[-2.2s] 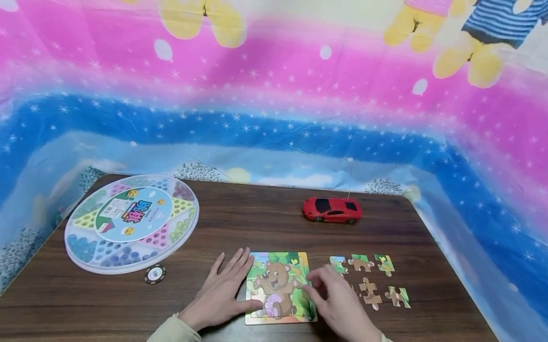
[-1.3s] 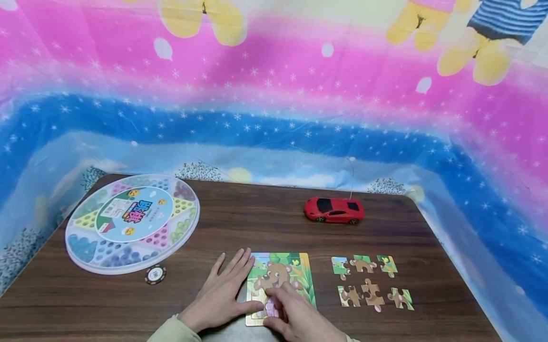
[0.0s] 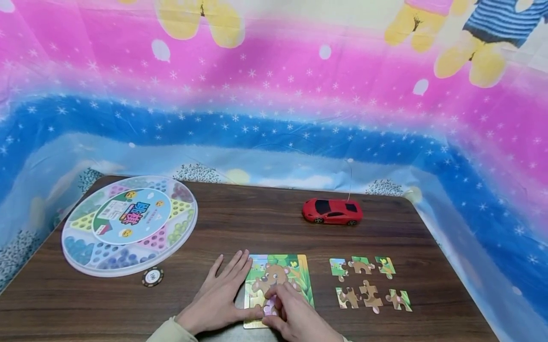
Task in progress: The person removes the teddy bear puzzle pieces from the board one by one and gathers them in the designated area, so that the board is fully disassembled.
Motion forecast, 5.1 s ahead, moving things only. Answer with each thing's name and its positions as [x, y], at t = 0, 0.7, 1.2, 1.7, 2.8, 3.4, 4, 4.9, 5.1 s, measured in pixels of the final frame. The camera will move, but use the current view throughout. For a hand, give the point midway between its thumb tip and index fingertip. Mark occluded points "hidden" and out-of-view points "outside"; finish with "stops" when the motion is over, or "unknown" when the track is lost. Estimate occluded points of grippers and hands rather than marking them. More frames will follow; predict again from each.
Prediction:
yellow-green corner puzzle piece with bear foot: [255, 314] [257, 312] [271, 310] [346, 314] [348, 318] [351, 328] stops
right hand: [258, 303] [260, 302] [276, 299] [340, 301] [343, 303] [346, 314] [344, 305] [289, 294] [285, 295]

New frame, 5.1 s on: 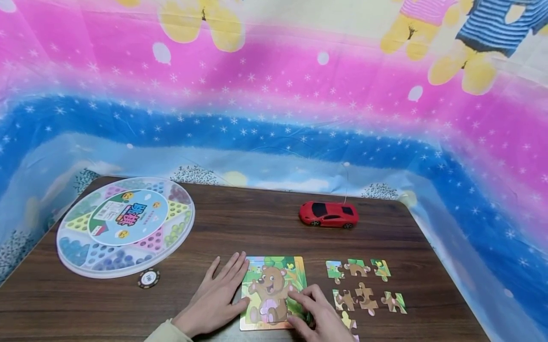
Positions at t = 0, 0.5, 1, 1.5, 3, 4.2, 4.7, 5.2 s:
pink and brown bear belly puzzle piece: [274, 313] [274, 313] [274, 313] [274, 313] [273, 312] [317, 296] [380, 320] [380, 333]
right hand: [281, 297] [276, 299] [273, 303] [273, 300] [272, 302] [318, 282] [370, 298] [372, 314]

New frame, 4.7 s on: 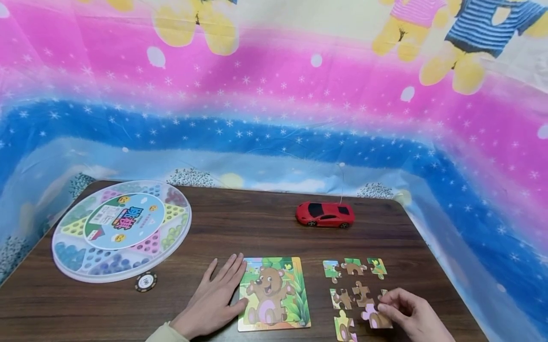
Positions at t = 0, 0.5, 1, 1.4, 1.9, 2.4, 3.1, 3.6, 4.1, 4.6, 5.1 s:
pink and brown bear belly puzzle piece: [377, 317] [377, 330] stops
green leafy corner puzzle piece: [296, 314] [296, 314] [296, 314] [296, 314] [296, 314] [296, 314] [296, 314] [295, 309] [298, 306] [403, 293] [407, 321]
right hand: [367, 296] [370, 312] [369, 312] [368, 313] [366, 301] [301, 294] [282, 297] [285, 300] [295, 294] [393, 279] [393, 306]

